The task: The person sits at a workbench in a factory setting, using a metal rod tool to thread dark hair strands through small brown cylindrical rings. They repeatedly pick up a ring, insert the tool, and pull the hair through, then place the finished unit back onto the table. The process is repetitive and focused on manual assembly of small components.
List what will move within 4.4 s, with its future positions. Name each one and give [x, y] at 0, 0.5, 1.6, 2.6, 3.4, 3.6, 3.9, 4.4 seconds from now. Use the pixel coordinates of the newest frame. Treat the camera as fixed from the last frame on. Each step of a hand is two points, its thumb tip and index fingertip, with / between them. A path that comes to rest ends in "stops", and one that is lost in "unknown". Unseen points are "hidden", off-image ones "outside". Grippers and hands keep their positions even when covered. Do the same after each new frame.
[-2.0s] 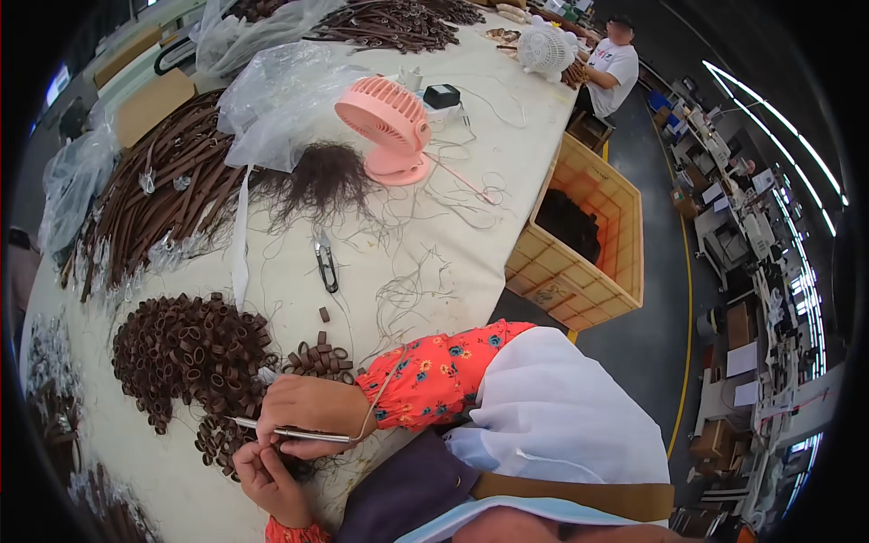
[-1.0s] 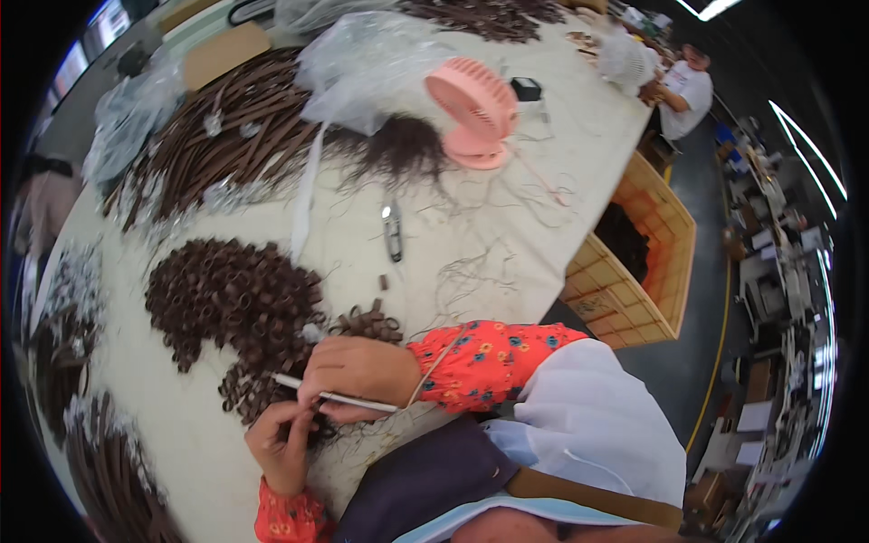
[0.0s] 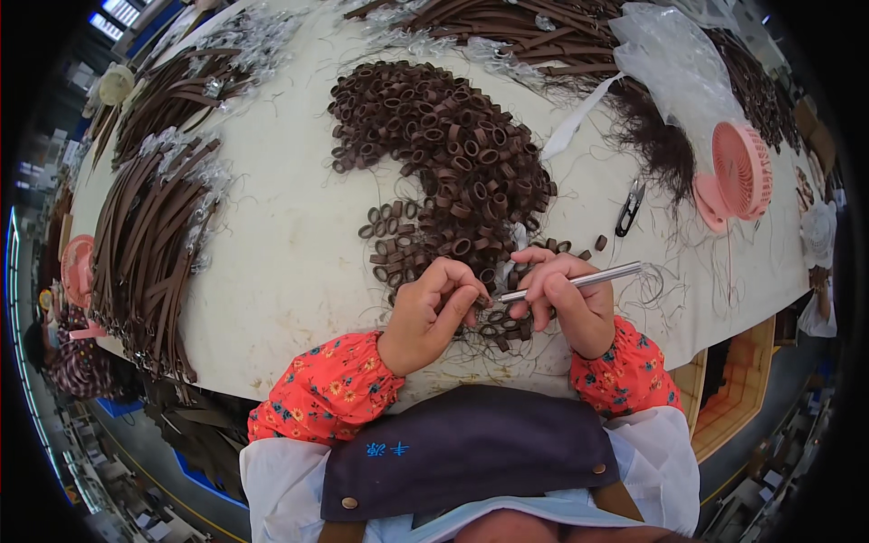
silver metal rod tool: [568, 282] [565, 282] [563, 284] [553, 286] [532, 285] [537, 281] [554, 273] [552, 292]
small brown ring: [485, 301] [485, 302] [481, 299] [480, 297] [489, 297] [478, 281] [463, 269] [466, 271]
left hand: [468, 289]/[470, 284] [469, 291]/[471, 286] [466, 290]/[468, 284] [467, 287]/[469, 282] [476, 302]/[475, 294] [461, 284]/[463, 280] [450, 264]/[456, 263] [456, 266]/[459, 269]
right hand: [553, 278]/[536, 297] [549, 280]/[531, 299] [543, 285]/[527, 296] [514, 295]/[517, 273] [502, 302]/[502, 267] [510, 289]/[510, 261] [535, 273]/[527, 249] [531, 293]/[511, 288]

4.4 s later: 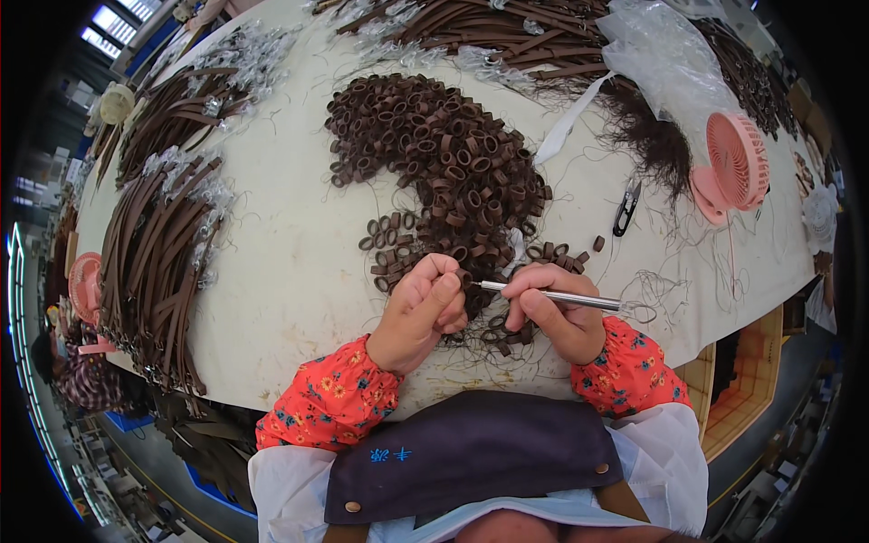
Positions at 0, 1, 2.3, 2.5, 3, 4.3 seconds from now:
silver metal rod tool: [549, 295] [529, 284] [565, 283] [565, 283] [571, 281] [548, 284]
small brown ring: [463, 278] [478, 290] [475, 290] [475, 290] [463, 280] hidden
left hand: [453, 274]/[457, 277] [467, 299]/[469, 290] [465, 292]/[462, 295] [465, 292]/[462, 295] [453, 288]/[450, 287] [479, 311]/[479, 301]
right hand: [527, 297]/[508, 293] [505, 300]/[502, 272] [554, 280]/[532, 290] [551, 281]/[530, 291] [561, 277]/[535, 285] [521, 298]/[520, 276]

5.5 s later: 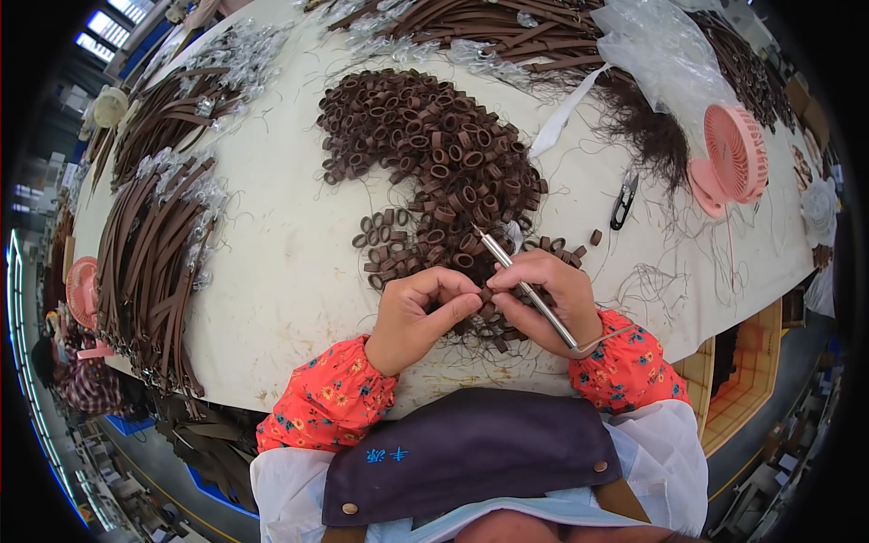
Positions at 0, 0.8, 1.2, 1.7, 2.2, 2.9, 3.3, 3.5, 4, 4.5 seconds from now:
silver metal rod tool: [527, 289] [524, 290] [519, 297] [514, 299] [561, 282] [556, 285] [566, 280] [510, 292] [521, 295] [513, 296]
right hand: [504, 293]/[503, 275] [501, 298]/[500, 277] [500, 302]/[496, 286] [496, 307]/[492, 286] [551, 279]/[528, 294] [540, 282]/[519, 297] [539, 286]/[527, 281] [495, 305]/[493, 281] [508, 299]/[501, 284] [495, 302]/[495, 284]

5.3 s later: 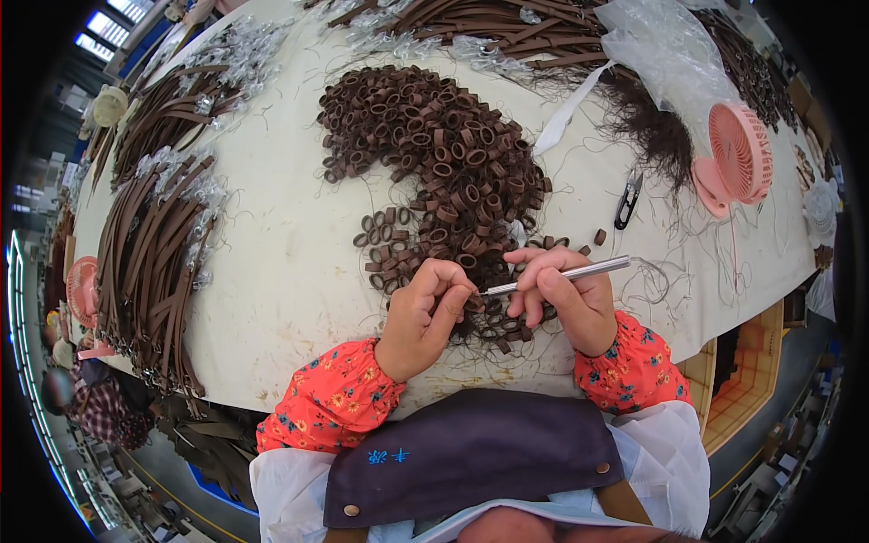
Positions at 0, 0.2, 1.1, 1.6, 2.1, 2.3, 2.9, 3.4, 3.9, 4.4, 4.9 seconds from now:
silver metal rod tool: [557, 277] [557, 277] [537, 270] [530, 286] [535, 279] [532, 280] [568, 280] [563, 290] [576, 285] [581, 275] [532, 285]
small brown ring: [475, 301] [475, 301] [497, 280] [488, 295] [491, 295] [485, 292] [471, 280] [474, 283] [469, 275] hidden hidden
left hand: [460, 289]/[461, 285] [460, 289]/[461, 285] [468, 294]/[471, 285] [488, 310]/[488, 284] [485, 308]/[484, 293] [481, 304]/[478, 293] [463, 287]/[460, 286] [463, 292]/[460, 288] [456, 285]/[457, 274] [475, 307]/[486, 292] [479, 306]/[478, 294]
right hand: [547, 275]/[524, 287] [548, 275]/[524, 286] [508, 293]/[513, 252] [502, 305]/[509, 273] [505, 306]/[512, 268] [504, 303]/[508, 268] [560, 274]/[538, 284] [546, 290]/[527, 293] [565, 280]/[543, 286] [570, 269]/[547, 272] [514, 296]/[513, 276]

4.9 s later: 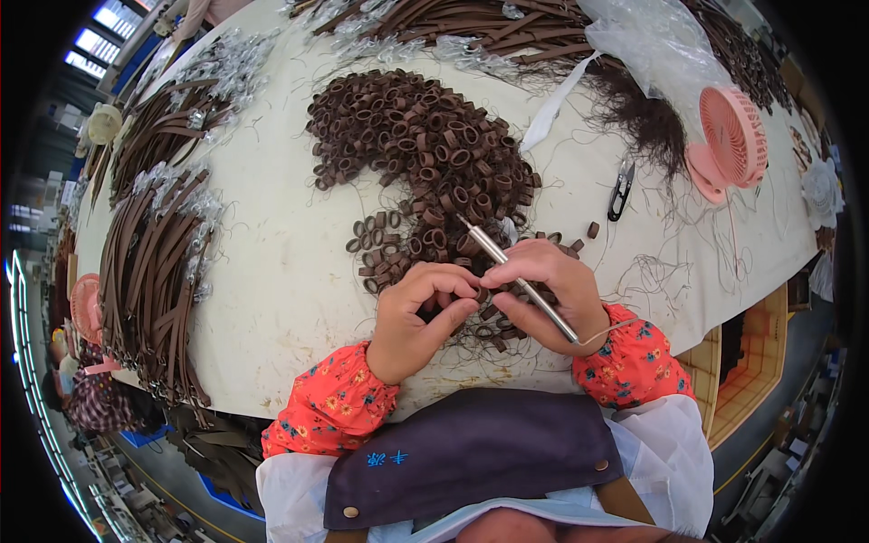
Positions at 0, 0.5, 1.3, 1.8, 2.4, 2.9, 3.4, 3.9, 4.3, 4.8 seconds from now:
silver metal rod tool: [521, 282] [519, 288] [516, 292] [551, 274] [553, 274] [523, 300] [514, 309] [552, 282] stops
small brown ring: [483, 293] [484, 296] [472, 300] [471, 304] [473, 303] [484, 296] [474, 301] [468, 304] stops
left hand: [471, 305]/[469, 293] [473, 302]/[471, 284] [457, 293]/[458, 287] [455, 296]/[453, 288] [456, 296]/[455, 289] [467, 298]/[469, 284] [460, 292]/[464, 287] stops
right hand: [504, 294]/[500, 275] [500, 299]/[498, 280] [491, 306]/[489, 277] [534, 276]/[510, 287] [531, 280]/[510, 286] [502, 300]/[499, 281] [492, 307]/[487, 292] [528, 285]/[511, 294] [523, 289]/[506, 295] [521, 291]/[506, 295]

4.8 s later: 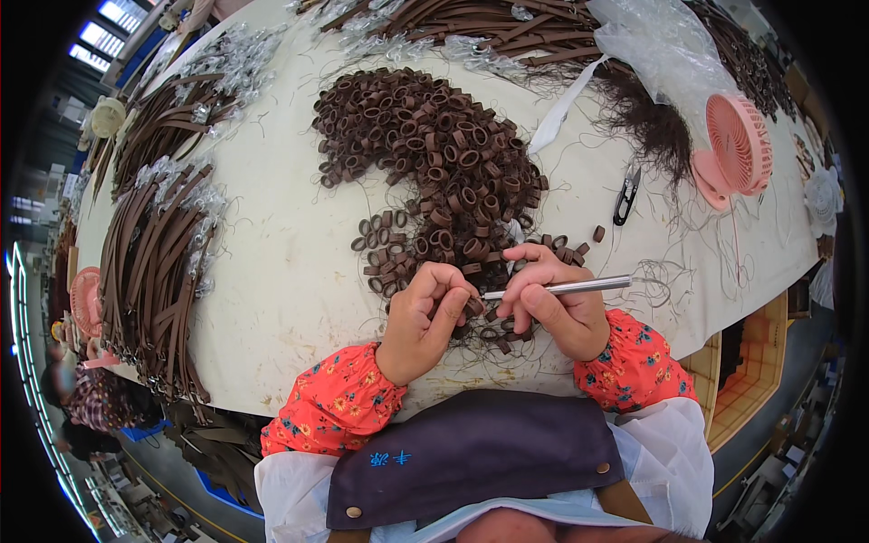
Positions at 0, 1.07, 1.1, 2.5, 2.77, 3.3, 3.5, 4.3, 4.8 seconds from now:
silver metal rod tool: [555, 288] [531, 285] [531, 285] [556, 297] [555, 295] [588, 272] [590, 272] [593, 266] [534, 286]
small brown ring: [474, 307] [483, 291] [483, 291] [473, 285] [474, 287] hidden hidden hidden hidden
left hand: [460, 293]/[461, 286] [480, 303]/[478, 289] [479, 303]/[477, 291] [465, 295]/[462, 291] [466, 295]/[463, 293] [432, 269]/[444, 254] [476, 303]/[488, 293] [496, 287]/[497, 271] [490, 305]/[486, 284]
right hand: [529, 294]/[514, 297] [500, 301]/[501, 262] [499, 301]/[500, 263] [529, 300]/[513, 299] [528, 297]/[514, 299] [567, 267]/[541, 267] [569, 266]/[545, 263] [576, 264]/[550, 256] [501, 309]/[506, 265]

